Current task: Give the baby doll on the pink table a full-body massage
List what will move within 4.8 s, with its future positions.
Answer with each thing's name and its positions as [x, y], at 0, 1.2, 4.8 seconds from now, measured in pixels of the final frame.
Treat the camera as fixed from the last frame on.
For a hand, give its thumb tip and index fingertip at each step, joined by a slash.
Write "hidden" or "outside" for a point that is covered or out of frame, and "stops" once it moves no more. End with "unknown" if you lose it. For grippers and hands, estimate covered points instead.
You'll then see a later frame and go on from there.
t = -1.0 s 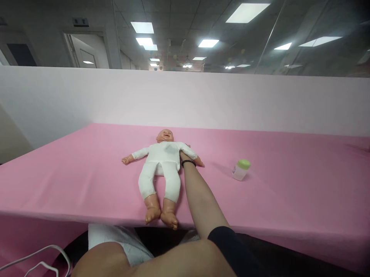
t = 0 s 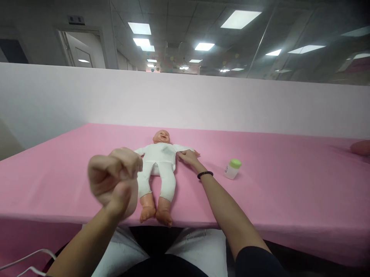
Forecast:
baby doll in white onesie: [160, 160] [160, 160] [163, 138]
left hand: [134, 181]/[124, 180] [151, 150]/[152, 143] unknown
right hand: [178, 153]/[180, 161] [178, 153]/[180, 154] [167, 132]/[166, 130]

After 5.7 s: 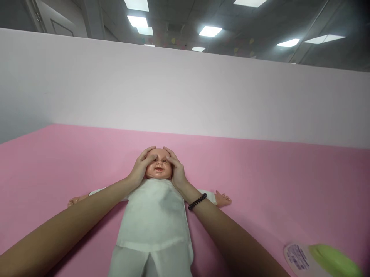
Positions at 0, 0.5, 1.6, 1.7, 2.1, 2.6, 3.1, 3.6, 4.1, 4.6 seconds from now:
left hand: [156, 154]/[156, 147] [156, 154]/[156, 147] [157, 154]/[156, 147] [156, 154]/[156, 147] [158, 155]/[156, 147] [158, 155]/[156, 147] [156, 154]/[155, 147] [156, 155]/[156, 147] [156, 180]/[154, 148] [156, 179]/[156, 148]
right hand: [166, 157]/[164, 147] [165, 156]/[164, 147] [164, 157]/[164, 148] [166, 157]/[164, 148] [164, 158]/[164, 148] [163, 158]/[164, 148] [166, 157]/[164, 148] [166, 157]/[164, 147] [161, 179]/[164, 147] [162, 178]/[164, 147]

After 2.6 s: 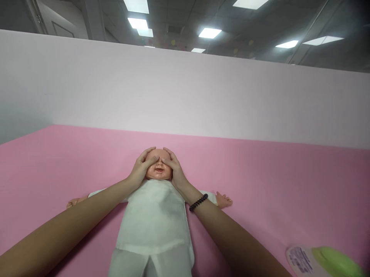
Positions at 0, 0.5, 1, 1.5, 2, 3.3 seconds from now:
left hand: [158, 156]/[156, 148] [156, 155]/[155, 148] [156, 156]/[156, 148] [156, 181]/[154, 148] stops
right hand: [163, 159]/[164, 148] [166, 158]/[164, 148] [166, 158]/[164, 148] [161, 180]/[164, 147] stops

